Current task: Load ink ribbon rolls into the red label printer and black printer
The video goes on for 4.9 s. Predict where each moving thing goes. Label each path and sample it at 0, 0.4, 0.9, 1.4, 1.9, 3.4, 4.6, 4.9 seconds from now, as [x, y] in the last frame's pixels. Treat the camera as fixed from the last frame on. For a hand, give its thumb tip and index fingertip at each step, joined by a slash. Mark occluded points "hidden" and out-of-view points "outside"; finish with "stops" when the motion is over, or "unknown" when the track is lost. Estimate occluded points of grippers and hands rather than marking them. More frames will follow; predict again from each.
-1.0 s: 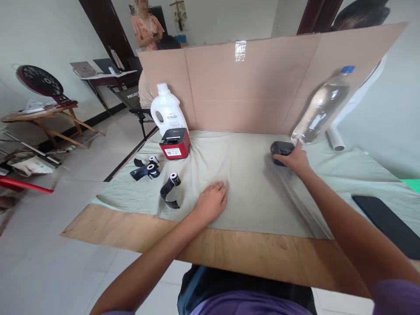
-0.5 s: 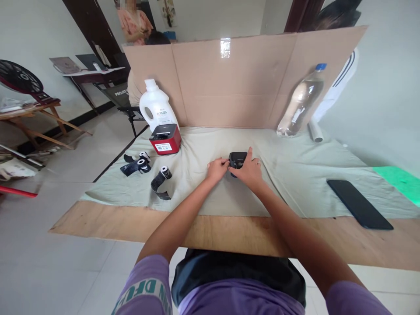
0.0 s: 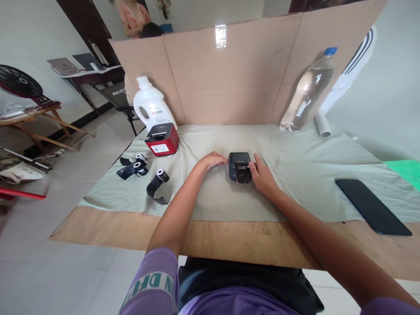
black ink ribbon roll with white core: hidden hidden hidden hidden hidden [245, 159] [181, 160] [180, 158]
left hand: [227, 162]/[226, 164] [228, 164]/[224, 163] [229, 163]/[225, 163] [228, 162]/[226, 163] [232, 161]/[235, 158] [237, 161]/[241, 158] [183, 157]/[180, 153] [180, 158]/[179, 151]
right hand: [249, 160]/[253, 152] [250, 160]/[245, 163] stops

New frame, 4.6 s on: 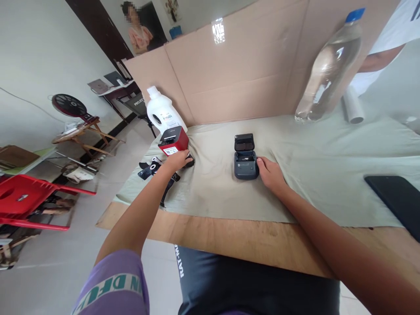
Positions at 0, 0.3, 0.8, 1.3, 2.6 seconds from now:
black ink ribbon roll with white core: [175, 178] [175, 178] [175, 178] [180, 171] [241, 157]
left hand: [191, 159]/[189, 154] [188, 159]/[188, 153] [163, 166]/[166, 165] [185, 173]/[184, 168] [245, 180]/[245, 160]
right hand: [259, 159]/[254, 161] [259, 159]/[254, 161] [258, 159]/[253, 161] [251, 161]/[248, 158] [247, 146]/[245, 140]

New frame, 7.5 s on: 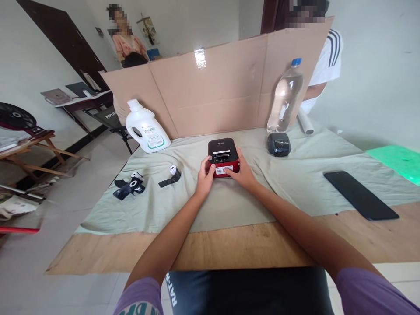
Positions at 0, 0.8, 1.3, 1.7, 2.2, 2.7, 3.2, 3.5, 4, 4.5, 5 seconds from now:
black ink ribbon roll with white core: [174, 173] [174, 173] [174, 173] [174, 173] [174, 173] [174, 173] [174, 173] [174, 173] [173, 171] [175, 171] [179, 151]
thin black ink ribbon roll: hidden hidden hidden hidden hidden hidden [168, 151] [154, 163] [157, 169] stops
right hand: [225, 170]/[236, 147] [226, 170]/[233, 150] [225, 146]/[228, 146] [221, 144]/[226, 150] [222, 146]/[225, 146] [223, 153]/[219, 152] [165, 149]/[165, 146] [151, 166]/[153, 162] [164, 166]/[171, 163] [177, 173]/[174, 170] [183, 148]/[185, 149]

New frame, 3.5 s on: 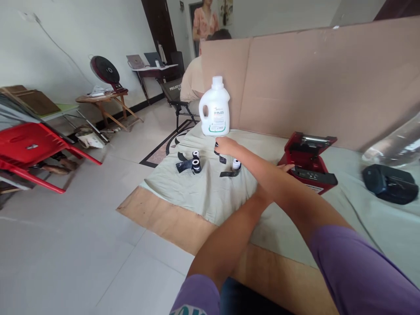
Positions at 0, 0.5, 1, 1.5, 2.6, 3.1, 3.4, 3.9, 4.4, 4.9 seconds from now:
black ink ribbon roll with white core: [236, 166] [236, 165] [242, 167] [283, 152] [296, 165] [304, 156] [317, 158] [310, 165] [318, 167] hidden
right hand: [216, 152]/[217, 147] [230, 157]/[234, 156] [243, 169]/[239, 164] [285, 150]/[280, 151] [300, 150]/[290, 146] [304, 156]/[297, 150] [317, 163]/[309, 160] [312, 166]/[302, 162] [341, 141]/[333, 140] [328, 167]/[322, 156]

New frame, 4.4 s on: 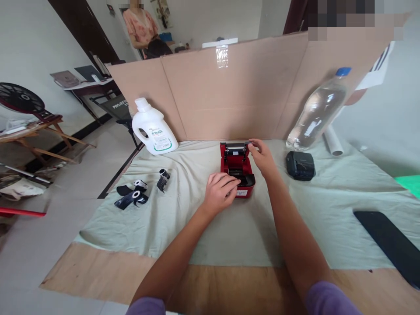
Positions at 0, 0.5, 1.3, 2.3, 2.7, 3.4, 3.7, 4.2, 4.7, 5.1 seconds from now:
black portable printer: [300, 165] [300, 165] [300, 165] [300, 165] [300, 165] [300, 165] [300, 165] [291, 160] [296, 161] [246, 180]
red label printer: [238, 177] [238, 174] [238, 174] [237, 175] [238, 175] [178, 159] [168, 158] stops
thin black ink ribbon roll: [163, 179] [163, 179] [163, 179] [162, 174] [159, 189] [158, 196] stops
left hand: [235, 186]/[242, 182] [232, 184]/[233, 174] [225, 184]/[228, 176] [164, 174]/[161, 169] [157, 191]/[157, 186] unknown
right hand: [250, 145]/[248, 143] [249, 168]/[247, 157] [251, 169]/[248, 159] [250, 170]/[247, 159] [249, 170]/[247, 159] [178, 173]/[183, 149] [161, 169]/[168, 148] [271, 165]/[285, 150] [285, 168]/[318, 158] [238, 193]/[263, 175]

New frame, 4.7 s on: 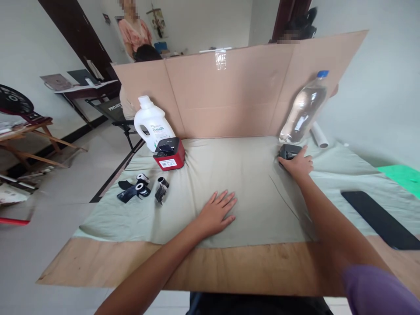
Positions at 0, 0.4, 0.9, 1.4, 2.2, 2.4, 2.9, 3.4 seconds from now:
black portable printer: [289, 153] [246, 171] [236, 179] stops
left hand: [236, 218]/[238, 201] [231, 211]/[230, 192] [220, 189]/[223, 185] [227, 174]/[226, 172] [229, 174]/[226, 174] [226, 175]/[228, 171] [227, 176]/[228, 166] [228, 172]/[226, 165]
right hand: [280, 158]/[309, 148] [240, 181]/[262, 163] [232, 187]/[252, 164] [245, 179]/[247, 169] [244, 180]/[245, 171] stops

